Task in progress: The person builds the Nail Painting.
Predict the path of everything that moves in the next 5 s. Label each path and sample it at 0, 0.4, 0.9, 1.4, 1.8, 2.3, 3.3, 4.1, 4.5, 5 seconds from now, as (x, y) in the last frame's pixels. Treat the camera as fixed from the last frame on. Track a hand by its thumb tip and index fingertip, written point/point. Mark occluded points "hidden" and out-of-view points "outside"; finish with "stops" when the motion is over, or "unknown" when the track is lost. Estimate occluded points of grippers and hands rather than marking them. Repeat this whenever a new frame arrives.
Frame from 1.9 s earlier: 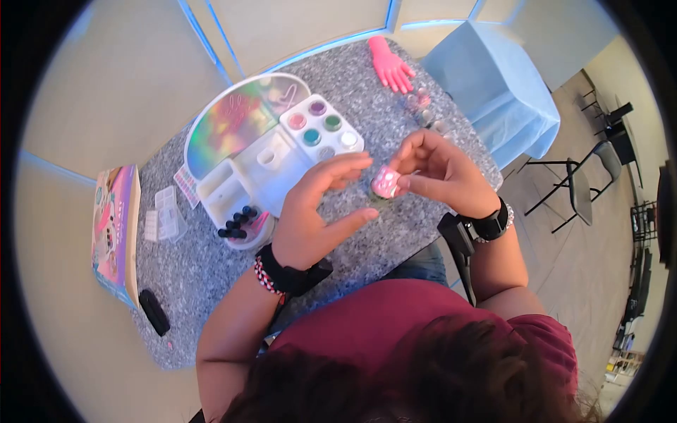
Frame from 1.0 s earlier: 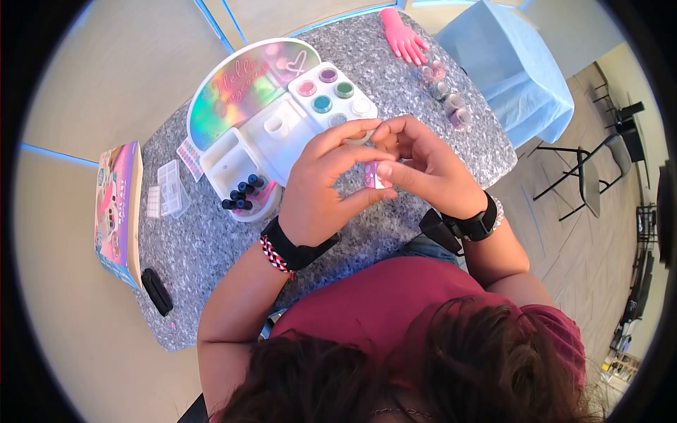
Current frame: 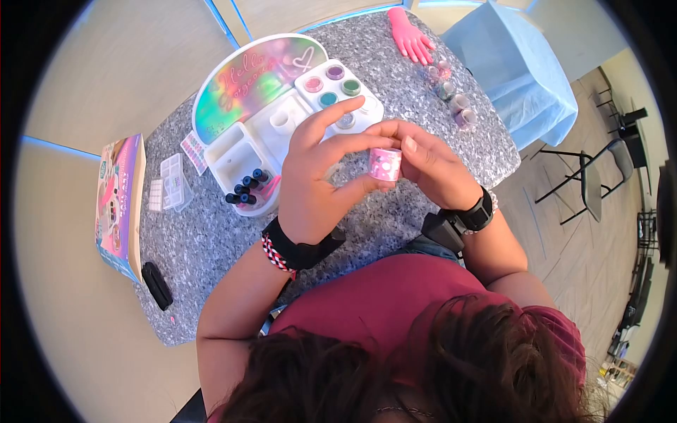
pink floral sticker roll: (385, 164) (383, 165) (385, 148) (396, 158) (406, 153) (401, 152) (397, 138) (378, 143) (383, 163) (388, 175)
left hand: (380, 176)/(382, 139) (385, 183)/(381, 138) (374, 163)/(366, 131) (382, 180)/(375, 145) (386, 187)/(383, 158) (384, 186)/(383, 160) (382, 167)/(376, 123) (362, 160)/(358, 125) (380, 175)/(373, 134) (386, 191)/(385, 158)
right hand: (389, 156)/(367, 129) (387, 159)/(368, 150) (418, 145)/(400, 140) (398, 169)/(397, 152) (405, 156)/(413, 144) (402, 163)/(405, 141) (414, 128)/(407, 129) (409, 139)/(407, 121) (389, 151)/(392, 131) (402, 153)/(351, 139)

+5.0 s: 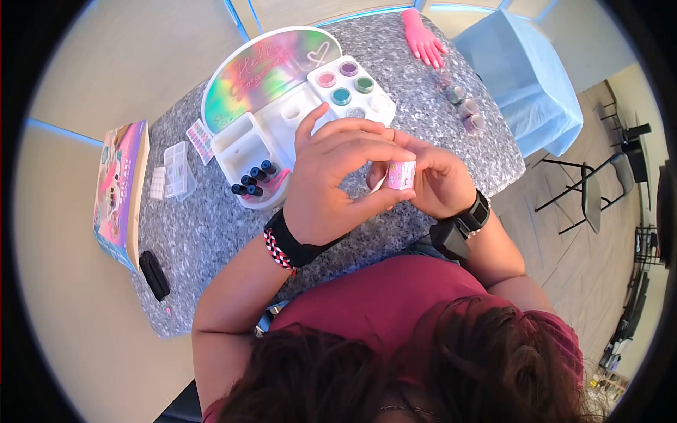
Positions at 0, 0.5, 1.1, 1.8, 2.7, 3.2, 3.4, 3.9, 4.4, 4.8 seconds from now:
pink floral sticker roll: (401, 174) (382, 152) (391, 160) (425, 134) (413, 154) (413, 158) (413, 155) (399, 148) (403, 149) hidden
green floral sticker roll: (404, 153) (404, 153) (404, 153) (404, 153) (404, 153) (404, 153) (404, 153) (404, 153) (400, 149) (403, 182)
left hand: (398, 189)/(399, 157) (370, 155)/(376, 132) (390, 176)/(386, 141) (390, 177)/(396, 141) (395, 206)/(409, 163) (394, 205)/(408, 162) (394, 205)/(406, 163) (391, 197)/(401, 156) (388, 182)/(395, 153) (384, 182)/(404, 160)
right hand: (416, 153)/(365, 136) (400, 155)/(390, 134) (401, 157)/(385, 155) (427, 140)/(425, 119) (418, 155)/(418, 144) (417, 158)/(414, 150) (415, 159)/(409, 142) (418, 175)/(407, 142) (418, 162)/(414, 150) (419, 182)/(414, 168)

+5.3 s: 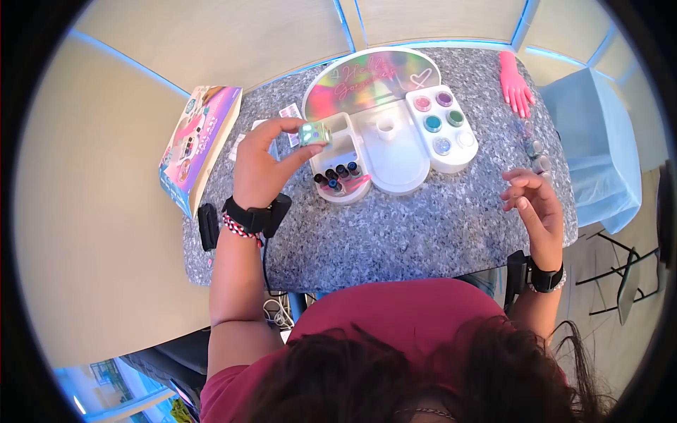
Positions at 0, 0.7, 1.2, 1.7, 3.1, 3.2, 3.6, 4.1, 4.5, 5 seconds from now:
green floral sticker roll: (313, 134) (325, 153) (329, 158) stops
purple dotted sticker roll: (542, 165) (542, 165) (554, 184) (537, 185) (460, 191) (459, 191) (460, 188) (453, 204) (462, 205) (450, 188)
pale pink sticker roll: (536, 150) (536, 150) (536, 150) (536, 150) (536, 150) (536, 150) (536, 150) (536, 150) (536, 150) (549, 167)
left hand: (316, 144)/(298, 122) (329, 162)/(325, 141) (289, 131)/(286, 101) (427, 188)/(432, 161) (443, 203)/(443, 149) (441, 204)/(443, 151) (441, 201)/(440, 151) (446, 209)/(441, 166) (444, 211)/(442, 168) (435, 186)/(423, 152)
right hand: (519, 198)/(514, 179) (518, 206)/(517, 186) (554, 188)/(564, 180) (538, 201)/(544, 198) (463, 206)/(483, 166) (463, 206)/(486, 166) (467, 204)/(487, 167) (459, 211)/(459, 194) (471, 212)/(475, 189) (542, 164)/(550, 148)

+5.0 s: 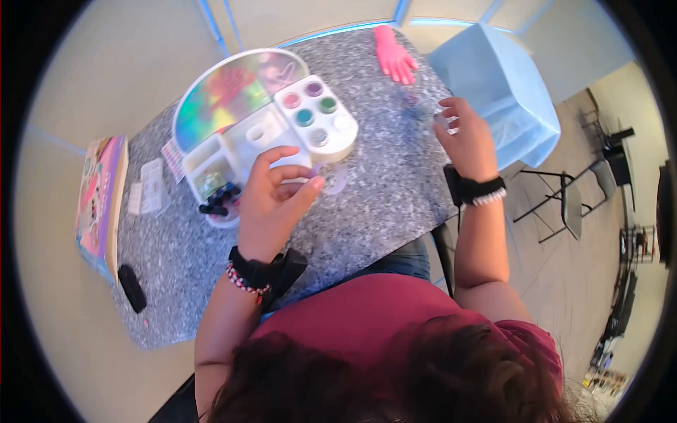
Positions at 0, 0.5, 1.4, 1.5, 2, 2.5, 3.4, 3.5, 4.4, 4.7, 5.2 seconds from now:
purple dotted sticker roll: (331, 178) (319, 167) (314, 174) (316, 173) (333, 171) (335, 186) (355, 184) stops
pale pink sticker roll: (443, 123) (331, 174) (325, 178) (325, 177) (336, 184) hidden hidden hidden hidden hidden hidden
silvery green sticker roll: (422, 110) (422, 110) (422, 110) (422, 110) (422, 110) (422, 110) (406, 113) (366, 146) (331, 205) (335, 203) (334, 194)
left hand: (316, 180)/(296, 149) (313, 178)/(291, 147) (322, 186)/(298, 147) (321, 186)/(298, 146) (324, 190)/(299, 144) (325, 196)/(306, 153) (317, 184)/(313, 160) (319, 183)/(319, 160) (340, 216)/(334, 178) (337, 213)/(329, 168) (324, 192)/(320, 156)
right hand: (434, 122)/(440, 104) (347, 182)/(338, 162) (334, 193)/(329, 162) (334, 186)/(333, 152) (342, 182)/(352, 138) (348, 184)/(353, 166) (405, 124)/(403, 106) (376, 153)/(368, 131) (338, 192)/(321, 185) (347, 210)/(313, 192) (336, 202)/(316, 168)

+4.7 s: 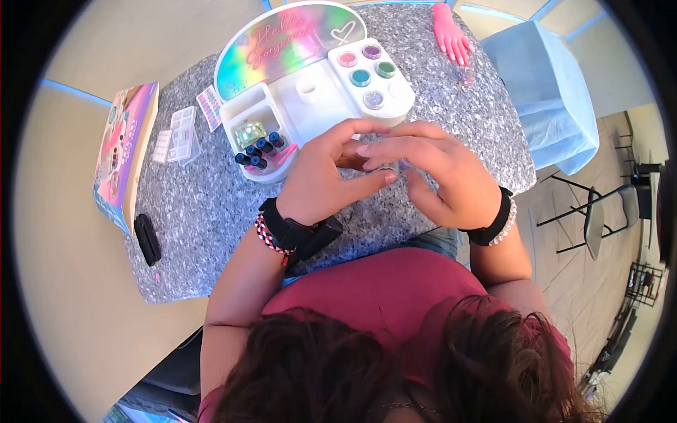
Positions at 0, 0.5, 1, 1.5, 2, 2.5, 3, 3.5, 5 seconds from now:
silvery green sticker roll: (389, 169) (390, 159) (417, 146) (417, 153) (411, 154) (411, 153) (408, 151) (408, 151) hidden
iridescent pink sticker roll: (465, 77) (465, 77) (465, 77) (465, 77) (465, 77) (465, 77) (465, 77) (461, 70) (385, 149)
left hand: (391, 179)/(387, 132) (382, 155)/(378, 118) (380, 148)/(384, 120) (380, 148)/(378, 124) (384, 159)/(388, 136) (396, 175)/(396, 144) (388, 167)/(392, 137) (376, 148)/(381, 124) (386, 168)/(383, 146)
right hand: (403, 178)/(375, 152) (393, 168)/(383, 127) (424, 157)/(415, 132) (427, 162)/(420, 148) (423, 163)/(408, 140) (422, 164)/(413, 151) (431, 136)/(435, 121) (461, 82)/(457, 61) (399, 139)/(392, 126)

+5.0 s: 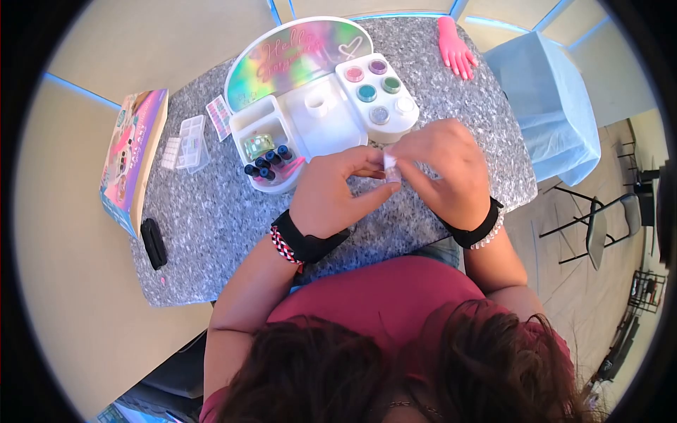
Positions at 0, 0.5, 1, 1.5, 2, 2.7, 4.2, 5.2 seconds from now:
purple dotted sticker roll: (408, 169) (408, 169) (408, 169) (408, 169) (408, 169) (408, 169) (399, 172) (267, 127)
iridescent pink sticker roll: (389, 165) (388, 175) (382, 158) (398, 166) (393, 188) (417, 163) hidden hidden
left hand: (390, 183)/(387, 161) (390, 184)/(389, 169) (374, 159)/(389, 151) (378, 167)/(390, 151) (394, 195)/(394, 174) (391, 183)/(392, 158) (389, 185)/(389, 160) (265, 131)/(258, 115)
right hand: (403, 155)/(396, 143) (389, 197)/(362, 155) (391, 170)/(403, 162) (412, 169)/(425, 161) (402, 193)/(392, 182) (418, 171)/(422, 155) (416, 177)/(415, 168) (417, 164)/(408, 158)

